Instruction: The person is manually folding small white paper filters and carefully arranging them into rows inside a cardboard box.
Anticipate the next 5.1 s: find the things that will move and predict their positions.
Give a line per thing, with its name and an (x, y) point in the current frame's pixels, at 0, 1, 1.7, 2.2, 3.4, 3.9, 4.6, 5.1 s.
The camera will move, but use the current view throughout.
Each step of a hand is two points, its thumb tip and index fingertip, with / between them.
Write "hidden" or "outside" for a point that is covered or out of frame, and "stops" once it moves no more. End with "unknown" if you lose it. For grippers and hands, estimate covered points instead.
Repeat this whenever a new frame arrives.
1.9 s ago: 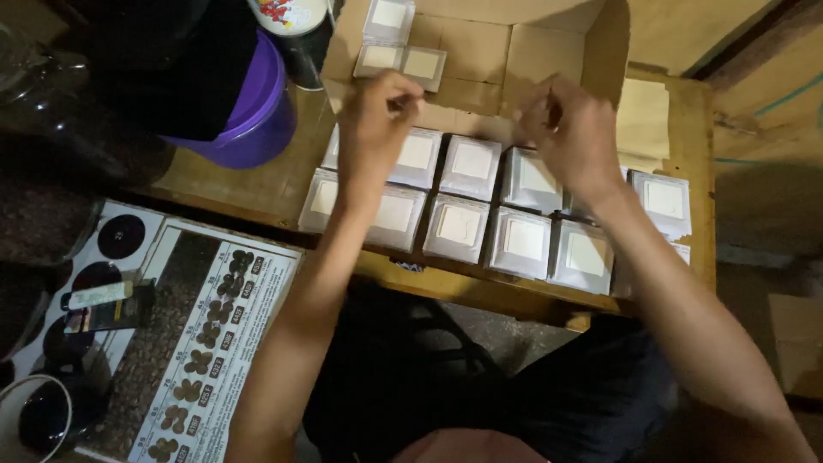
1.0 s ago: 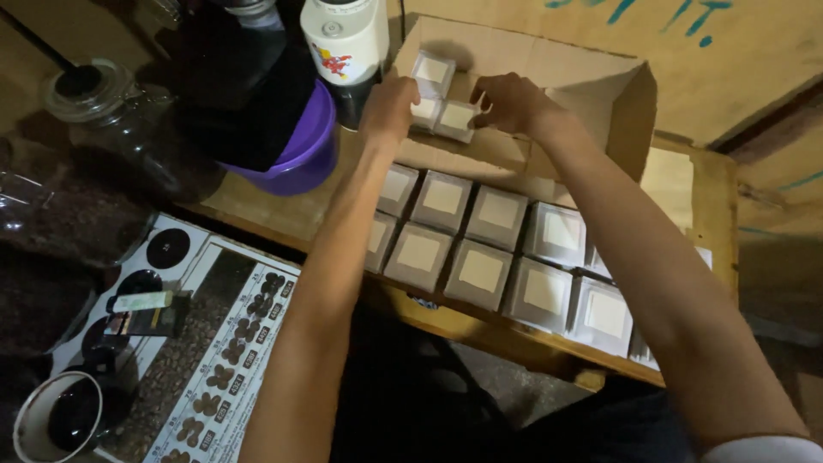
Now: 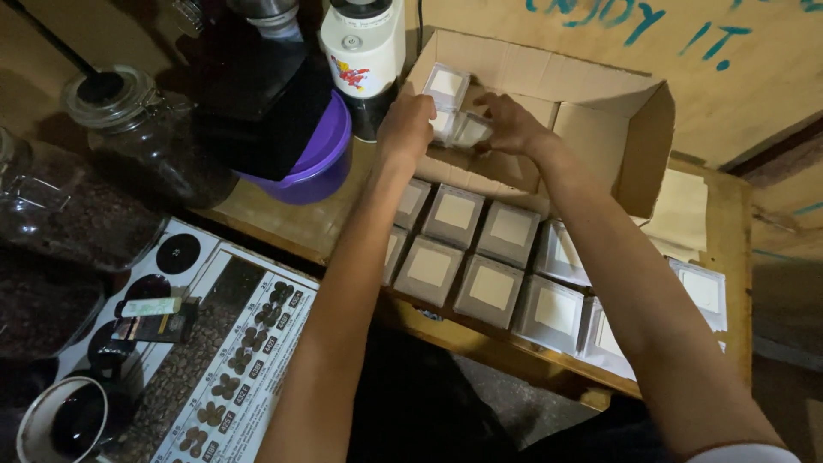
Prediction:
white paper filter: (471, 131) (536, 135) (536, 143) (514, 105) (527, 136) (527, 137) (516, 120) (526, 153)
left hand: (415, 127)/(427, 121) (519, 128)/(494, 107) (524, 139)/(512, 127) (500, 104)/(494, 107) (515, 123)/(509, 122) (518, 128)/(513, 121) (506, 108)/(502, 95) (523, 133)/(517, 136)
right hand: (475, 156)/(477, 105) (524, 145)/(527, 132) (536, 146)/(539, 135) (542, 149)/(535, 151) (533, 133)/(523, 126) (537, 132)/(525, 126) (523, 158)/(527, 148) (528, 137)/(527, 139)

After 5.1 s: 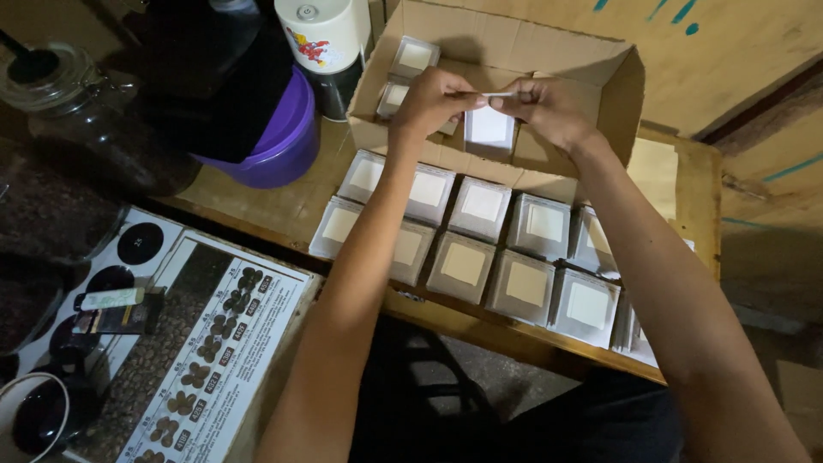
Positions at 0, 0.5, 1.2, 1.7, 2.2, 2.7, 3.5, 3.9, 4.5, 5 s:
white paper filter: (490, 122) (484, 114) (485, 90) (485, 98) (482, 91) (484, 117) (471, 71) (481, 102) (492, 104) (488, 108)
left hand: (487, 101)/(481, 105) (486, 95)/(478, 92) (475, 92)/(468, 90) (500, 77)/(490, 108) (479, 102)/(473, 96) (485, 115)/(480, 110) (468, 62)/(445, 78) (481, 94)/(478, 90) (477, 91)/(473, 101) (471, 67)/(453, 104)
right hand: (491, 105)/(491, 108) (485, 122)/(486, 116) (487, 114)/(499, 119) (491, 109)/(493, 100) (505, 83)/(504, 91) (494, 96)/(495, 107) (488, 118)/(485, 125) (495, 90)/(496, 103) (496, 102)/(503, 75) (495, 111)/(500, 77)

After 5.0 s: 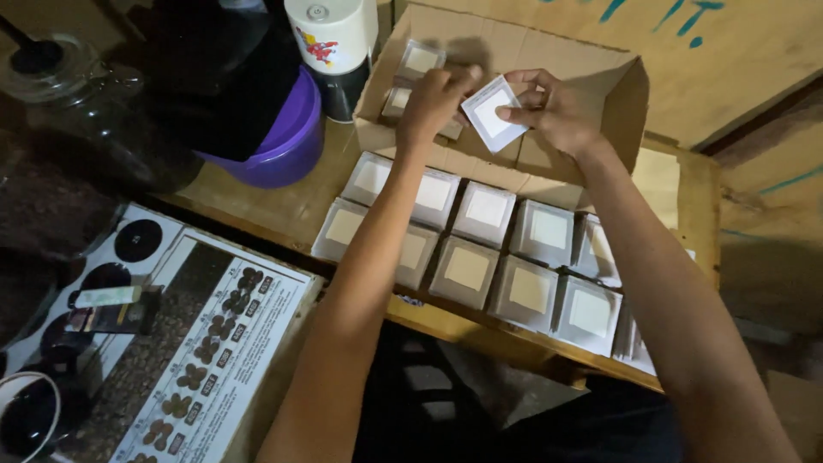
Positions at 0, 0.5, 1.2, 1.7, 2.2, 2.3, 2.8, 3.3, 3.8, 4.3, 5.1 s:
white paper filter: (495, 113) (511, 96) (585, 87) (657, 137) (574, 232) (563, 230) (555, 230) stops
left hand: (480, 71)/(460, 108) (492, 101)/(460, 115) (487, 116)/(470, 115) (513, 93)/(503, 105) (548, 197)/(552, 194) (543, 221)/(551, 216) (539, 224)/(543, 220) (541, 223)/(542, 224) (541, 164)/(553, 153) (473, 93)/(443, 117) (399, 99)/(421, 95)
right hand: (502, 116)/(508, 82) (522, 95)/(540, 66) (610, 90)/(632, 85) (687, 152)/(693, 136) (604, 242)/(604, 226) (596, 244)/(596, 225) (588, 245)/(597, 227) (583, 256)/(591, 238) (621, 222)/(627, 216) (575, 112)/(617, 153) (458, 126)/(465, 92)

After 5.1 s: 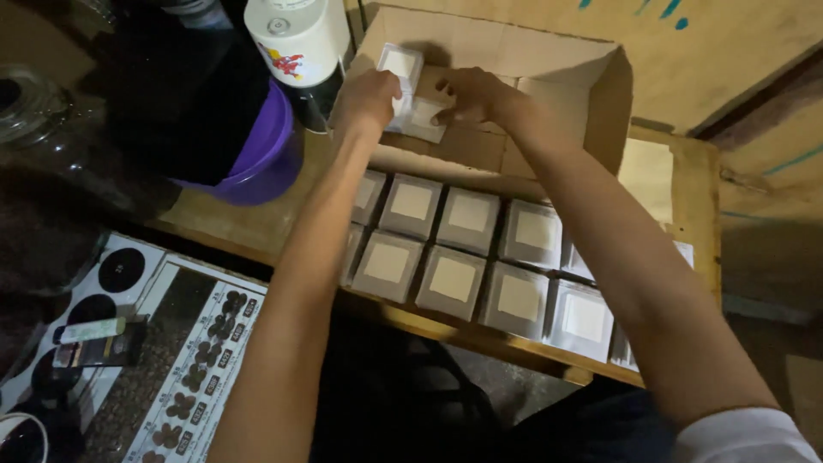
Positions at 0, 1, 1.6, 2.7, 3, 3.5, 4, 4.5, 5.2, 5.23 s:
white paper filter: (426, 118) (447, 108) (487, 121) (491, 122) (493, 119) (486, 104) (483, 103) (473, 107) (453, 94) (453, 96)
left hand: (371, 100)/(395, 94) (404, 76)/(407, 65) (475, 118)/(468, 115) (473, 119)/(477, 99) (479, 120)/(474, 120) (473, 93)/(466, 102) (473, 102)/(465, 85) (467, 112)/(464, 69) (442, 81)/(450, 69) (445, 81)/(451, 74)
right hand: (433, 125)/(439, 88) (455, 96)/(455, 94) (494, 92)/(487, 91) (484, 115)/(489, 100) (490, 91)/(491, 100) (486, 97)/(495, 106) (499, 78)/(504, 92) (491, 90)/(488, 107) (493, 112)/(477, 92) (494, 118)/(476, 94)

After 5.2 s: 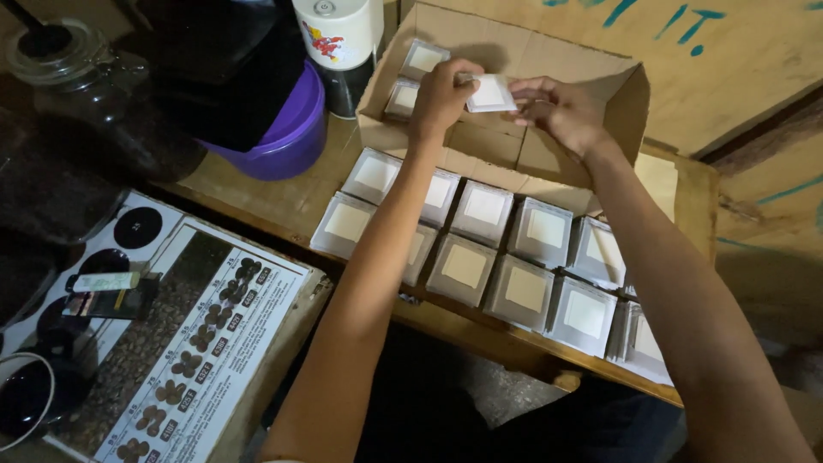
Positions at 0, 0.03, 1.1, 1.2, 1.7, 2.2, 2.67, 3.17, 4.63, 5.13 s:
white paper filter: (490, 94) (490, 96) (506, 92) (506, 92) (511, 108) (512, 120) (508, 121) (508, 107) (649, 195) (591, 306)
left hand: (474, 83)/(483, 73) (477, 83)/(484, 78) (495, 94)/(486, 99) (495, 92)/(487, 97) (503, 96)/(495, 104) (503, 115)/(497, 114) (503, 97)/(498, 106) (504, 105)/(493, 86) unknown
right hand: (522, 116)/(509, 95) (523, 121)/(508, 97) (514, 102)/(519, 79) (527, 88)/(521, 93) (517, 94)/(510, 105) (514, 97)/(514, 100) (508, 115)/(503, 106) (509, 126)/(505, 103) (675, 214)/(702, 190) (634, 312)/(645, 286)

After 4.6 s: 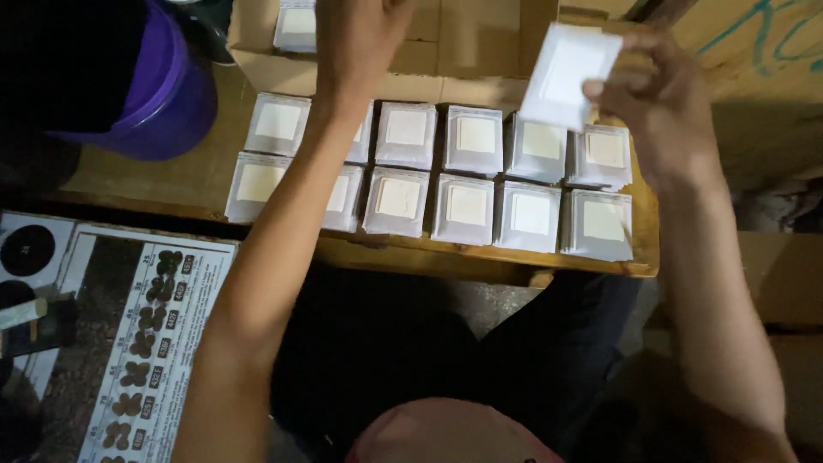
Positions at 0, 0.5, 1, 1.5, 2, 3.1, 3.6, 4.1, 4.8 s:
white paper filter: (570, 76) (537, 210) (529, 216) (524, 224) stops
white paper filter: (297, 23) (297, 23) (297, 23) (297, 23) (297, 23) (297, 23) (314, 31) (318, 3) (409, 28)
right hand: (585, 87)/(611, 52) (565, 206)/(573, 176) (555, 217)/(577, 179) (593, 190)/(588, 183) (576, 22)/(578, 49) (327, 14)/outside (320, 40)/outside outside (418, 27)/(412, 17)

